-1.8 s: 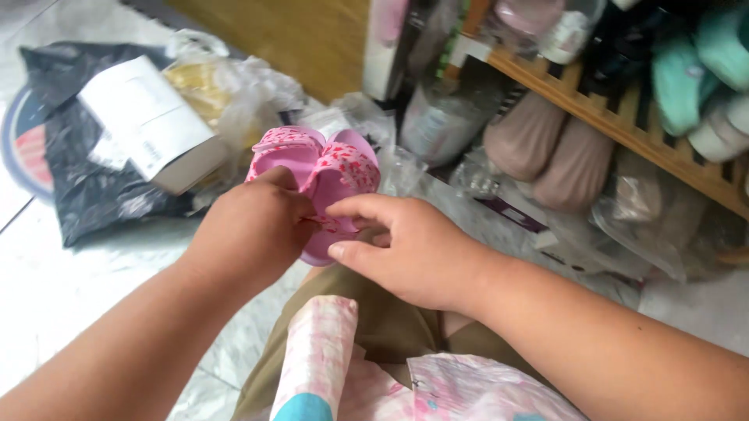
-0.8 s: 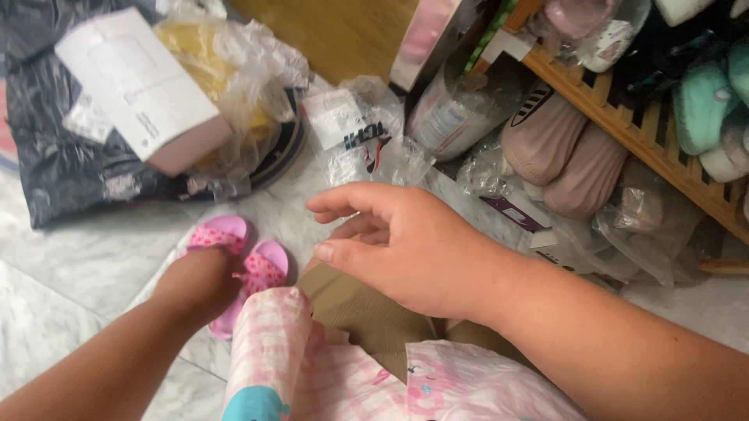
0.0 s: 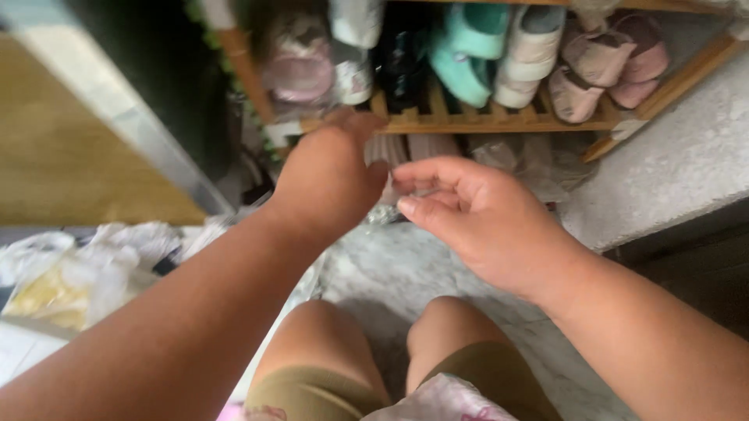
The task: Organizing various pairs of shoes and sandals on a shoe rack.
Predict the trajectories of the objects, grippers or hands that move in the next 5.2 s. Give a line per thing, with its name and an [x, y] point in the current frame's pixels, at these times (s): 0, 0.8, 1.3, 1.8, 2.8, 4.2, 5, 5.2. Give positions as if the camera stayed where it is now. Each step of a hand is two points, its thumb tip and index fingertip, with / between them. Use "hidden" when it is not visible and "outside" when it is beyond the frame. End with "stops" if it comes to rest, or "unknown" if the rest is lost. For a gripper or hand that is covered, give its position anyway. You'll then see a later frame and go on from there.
white printed slip-on shoe: [355, 20] [381, 26] [379, 42] [437, 94] [454, 116] [171, 405] outside outside
white printed slip-on shoe: [351, 76] [351, 76] [351, 76] [351, 76] [358, 68] [146, 350] [148, 415] hidden
left hand: [379, 168]/[379, 129] [379, 53]/[360, 5] [373, 89]/[363, 56] [412, 178]/[416, 147] [367, 113]/[368, 108] outside outside [190, 358]/[187, 358]
right hand: [407, 207]/[395, 181] [448, 134]/[433, 118] [438, 130]/[426, 116] [448, 132]/[438, 143] [471, 162]/[459, 154] [206, 325]/[223, 307] [154, 325]/[173, 308] [228, 275]/[233, 266]

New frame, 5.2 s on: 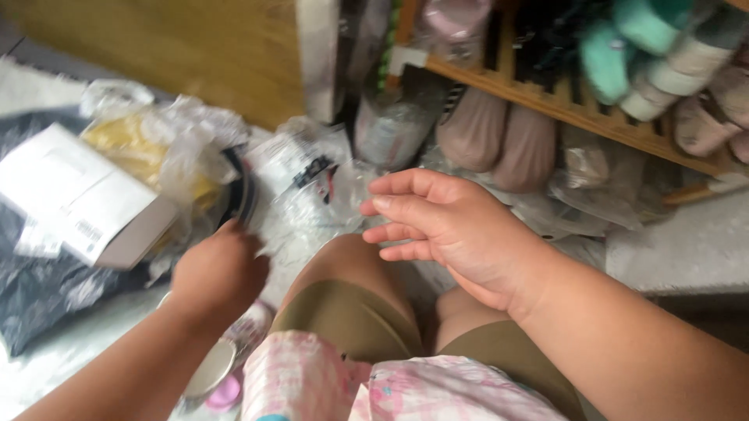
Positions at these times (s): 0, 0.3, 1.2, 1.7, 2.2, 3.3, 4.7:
black patent shoe: [556, 21] [556, 21] [543, 65] [610, 173] [554, 210] [534, 206] [432, 205]
black patent shoe: [538, 58] [538, 58] [538, 58] [538, 58] [524, 65] [495, 160] [372, 168]
mint green clog: [650, 21] [650, 21] [650, 21] [650, 21] [650, 21] [650, 21] [591, 87]
left hand: [262, 263]/[255, 263] [462, 178]/[461, 155] [556, 66]/[587, 58] [611, 230]/[654, 212] [538, 115]/[565, 78] [505, 242]/[538, 213] [393, 283]/[397, 253]
right hand: [390, 197]/[373, 193] [562, 177]/[529, 172] [656, 180]/[618, 173] [636, 185]/[606, 183] [587, 221]/[571, 212] [564, 205]/[537, 204] [600, 108]/[584, 105]

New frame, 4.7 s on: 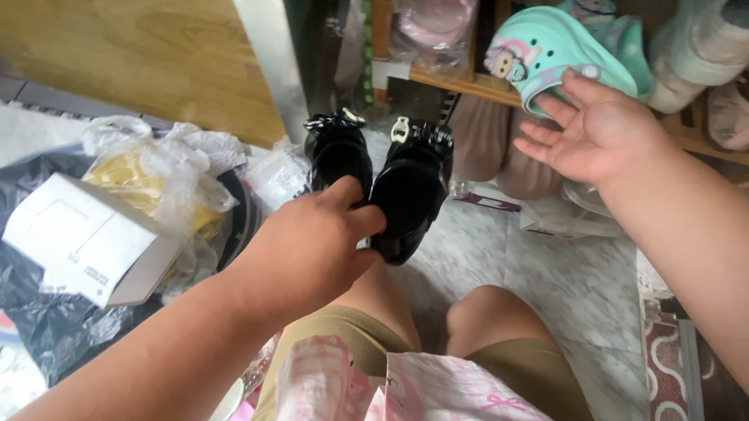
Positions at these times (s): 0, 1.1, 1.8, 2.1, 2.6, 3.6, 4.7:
black patent shoe: [410, 189] [206, 356] [186, 357] [194, 343] hidden hidden hidden
black patent shoe: [339, 158] [136, 333] [71, 396] stops
mint green clog: [559, 58] [323, 177] [313, 194] [335, 187] [450, 164] [537, 101] hidden
mint green clog: [614, 41] [614, 41] [614, 41] [614, 41] [614, 41] [603, 96] [599, 106]
left hand: [371, 265]/[371, 235] outside/[160, 407] [149, 418]/[158, 400] [167, 364]/[173, 353] [428, 233]/[402, 209] [546, 95]/[518, 100] [525, 102]/[527, 135]
right hand: [562, 77]/[549, 77] [345, 178]/[336, 186] [342, 191]/[333, 200] [370, 188]/[356, 200] [504, 172]/[471, 182] [596, 142]/[609, 128] [648, 139]/[639, 122]

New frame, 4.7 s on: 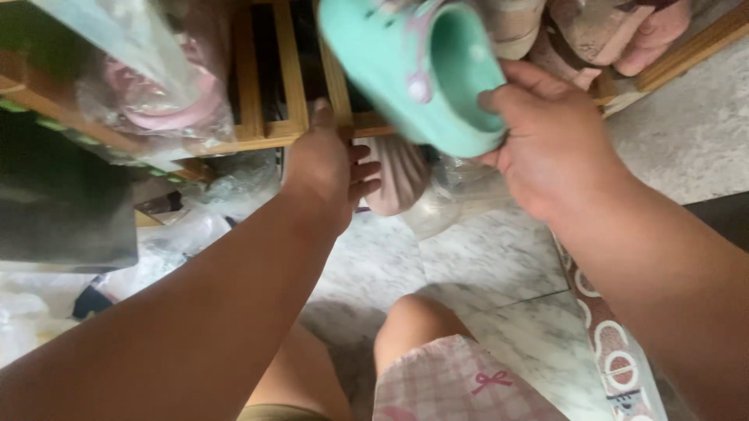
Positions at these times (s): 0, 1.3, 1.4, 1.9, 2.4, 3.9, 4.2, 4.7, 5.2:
mint green clog: hidden [294, 111] [240, 145] outside outside outside outside hidden hidden
mint green clog: [415, 70] [424, 93] [390, 100] [211, 178] [110, 305] [160, 327] [160, 327] hidden hidden
white and pale pink sneaker: outside outside outside outside outside outside outside [461, 21] [466, 17]
left hand: [329, 100]/[363, 129] [316, 202]/[316, 174] [280, 234]/[281, 195] outside outside outside [311, 259]/[284, 215] [467, 70]/outside [465, 60]/[443, 37]
right hand: [483, 99]/[470, 72] [448, 174]/[439, 132] [413, 191]/[404, 144] [116, 386]/[143, 293] outside outside/[129, 390] [364, 274]/[352, 242] [520, 134]/[501, 115] [538, 92]/[513, 82]

